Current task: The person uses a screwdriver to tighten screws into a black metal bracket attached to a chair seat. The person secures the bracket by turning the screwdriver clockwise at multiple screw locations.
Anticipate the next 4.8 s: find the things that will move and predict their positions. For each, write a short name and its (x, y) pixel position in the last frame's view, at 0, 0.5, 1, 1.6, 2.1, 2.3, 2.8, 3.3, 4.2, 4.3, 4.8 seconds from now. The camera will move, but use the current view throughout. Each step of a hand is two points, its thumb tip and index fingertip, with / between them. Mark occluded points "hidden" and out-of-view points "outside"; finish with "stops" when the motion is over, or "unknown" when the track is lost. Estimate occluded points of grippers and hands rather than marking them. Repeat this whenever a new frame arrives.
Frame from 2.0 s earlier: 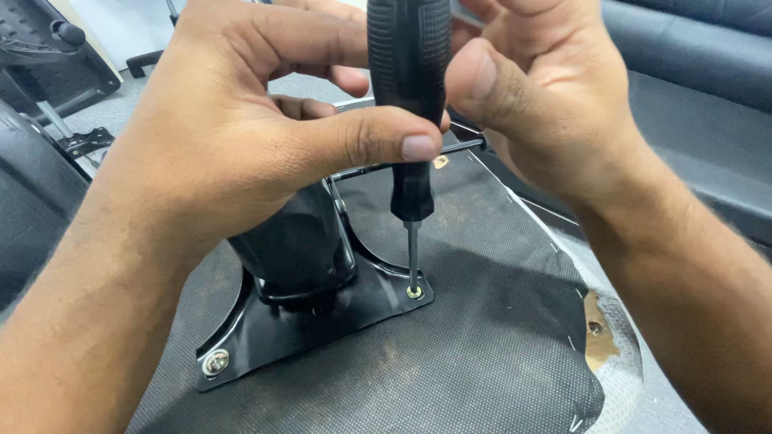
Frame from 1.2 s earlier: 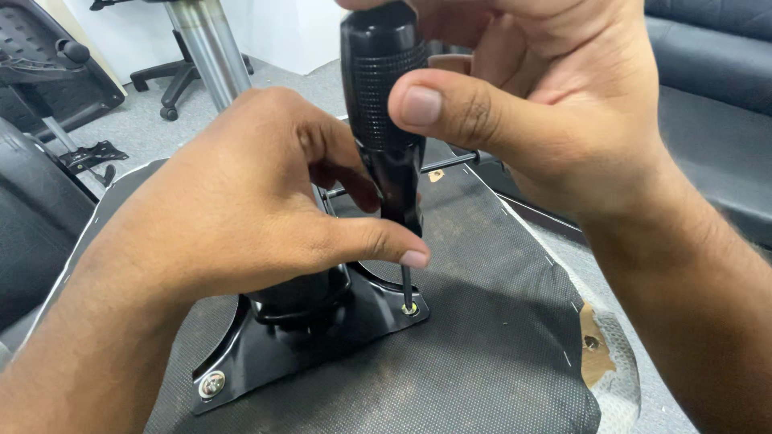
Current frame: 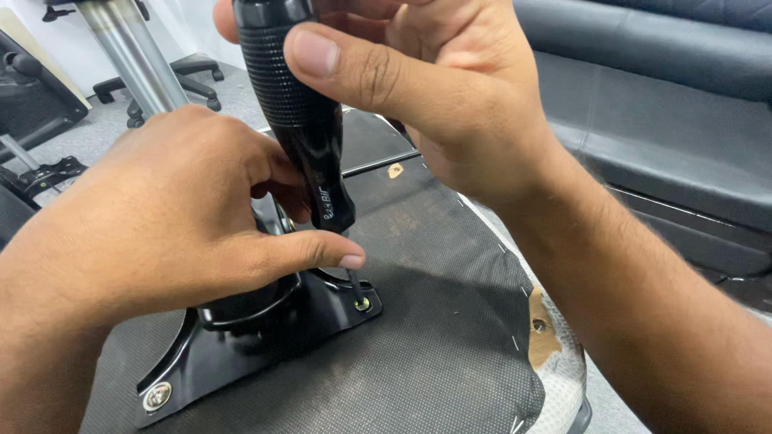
black-handled screwdriver: (314, 151) (314, 160) (295, 153) hidden hidden hidden hidden hidden hidden hidden hidden
brass screw: (362, 304) (360, 305) (342, 300) (354, 302) (360, 303) hidden hidden hidden hidden hidden hidden
left hand: (337, 264)/(277, 221) (314, 248)/(278, 218) (258, 227)/(243, 189) (352, 302)/(332, 181) (368, 318)/(366, 279) (357, 307)/(357, 270) (359, 306)/(354, 279) (364, 305)/(360, 285) (367, 307)/(360, 287) stops
right hand: (309, 58)/(281, 35) (285, 85)/(270, 82) (294, 67)/(266, 65) unknown

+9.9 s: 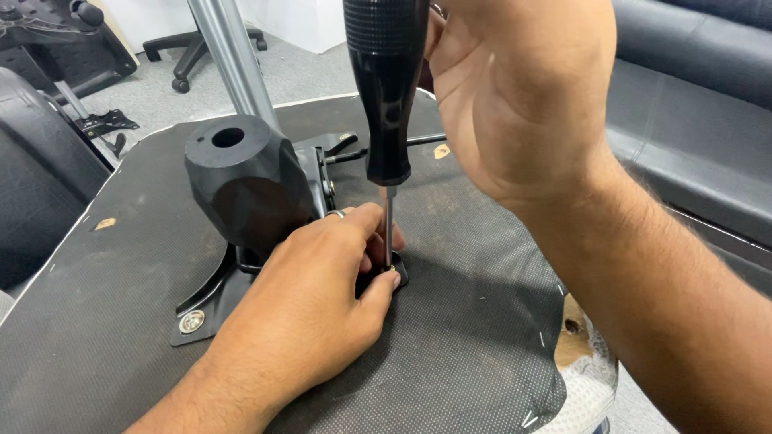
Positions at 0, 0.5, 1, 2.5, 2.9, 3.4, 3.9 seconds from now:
black-handled screwdriver: (387, 118) (380, 121) (385, 118) (376, 113) (351, 111) (363, 100) (353, 103)
brass screw: (392, 268) (391, 267) (390, 270) (395, 268) (377, 262) (380, 264) (383, 266)
left hand: (397, 278)/(389, 252) (394, 278)/(388, 254) (395, 278)/(391, 252) (397, 280)/(392, 251) (377, 273)/(376, 251) (388, 275)/(372, 264) (387, 278)/(375, 261)
right hand: outside/(436, 7) (427, 9)/(408, 38) outside/(437, 14) outside/(410, 49) outside/(345, 22) outside (344, 9)/outside

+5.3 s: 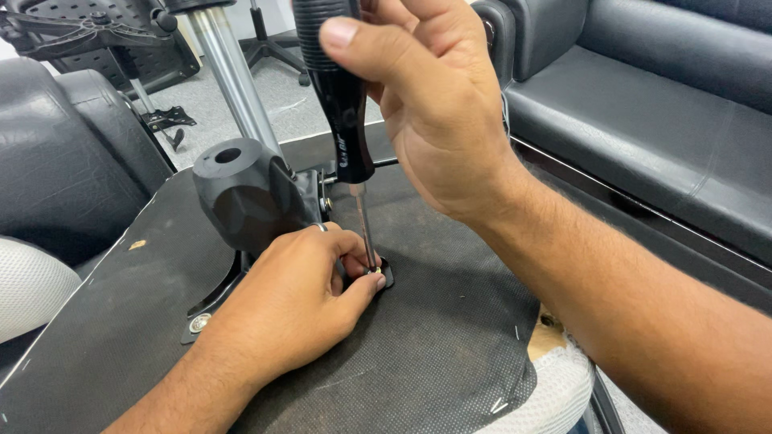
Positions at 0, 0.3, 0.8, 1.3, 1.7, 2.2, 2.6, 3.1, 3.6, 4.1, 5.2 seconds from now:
right hand: (339, 52)/(318, 14) (343, 39)/(355, 66) (345, 29)/(327, 45) (348, 45)/(324, 47) (357, 36)/(330, 33) (357, 40)/(329, 51) (354, 39)/(331, 53) (350, 34)/(332, 57) (340, 31)/(325, 44) (347, 48)/(323, 36) (349, 49)/(325, 45)

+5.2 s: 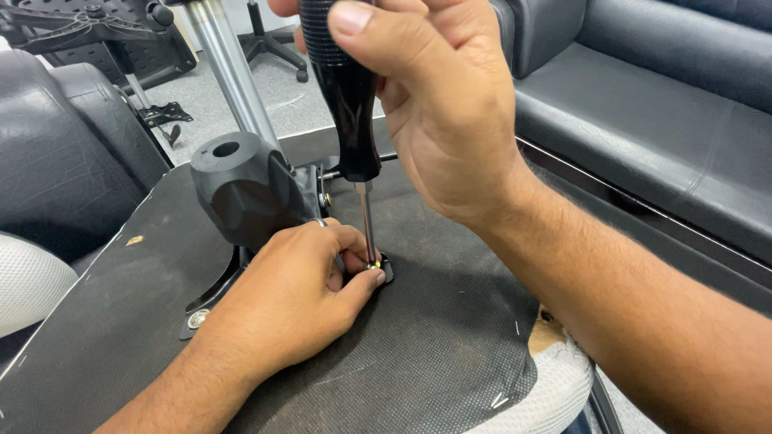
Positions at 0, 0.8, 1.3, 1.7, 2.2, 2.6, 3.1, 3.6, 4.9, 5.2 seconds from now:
left hand: (381, 280)/(365, 271) (384, 281)/(358, 281) (393, 287)/(356, 269) (377, 294)/(353, 284) (385, 292)/(357, 277) stops
right hand: (351, 42)/(327, 37) (362, 26)/(337, 54) (366, 20)/(337, 53) (360, 27)/(338, 60) (364, 26)/(345, 58) (364, 30)/(348, 63) (374, 21)/(360, 55) (366, 12)/(362, 58) (385, 2)/(365, 44) (357, 23)/(361, 47)

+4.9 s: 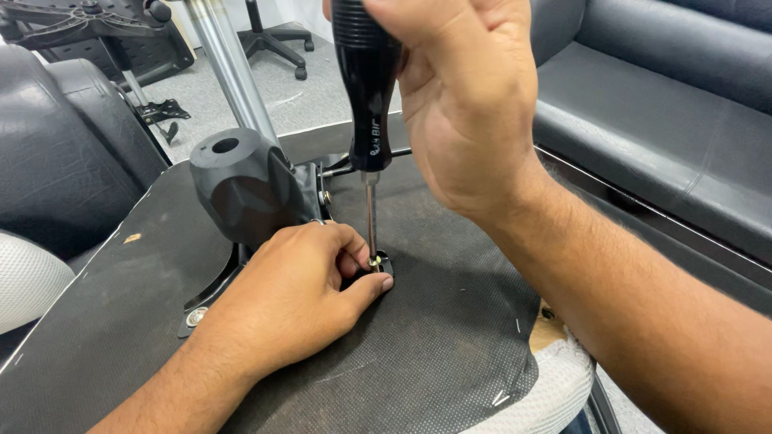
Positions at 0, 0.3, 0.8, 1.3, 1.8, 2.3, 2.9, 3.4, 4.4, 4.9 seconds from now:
black-handled screwdriver: (369, 112) (369, 113) (367, 110) (378, 111) (374, 104) (415, 89) (410, 95) stops
left hand: (387, 286)/(361, 272) (385, 287)/(358, 275) (387, 286)/(362, 270) (388, 277)/(365, 267) (390, 267)/(360, 262) (381, 271)/(374, 259) (379, 270)/(371, 255) (395, 259)/(360, 265) (385, 271)/(368, 252) (397, 279)/(358, 256)
right hand: outside/(371, 39) (363, 18)/(366, 42) outside/(373, 44) (398, 4)/(368, 41) outside/(382, 35) outside/(449, 53) outside/(414, 38) outside/(406, 24) stops

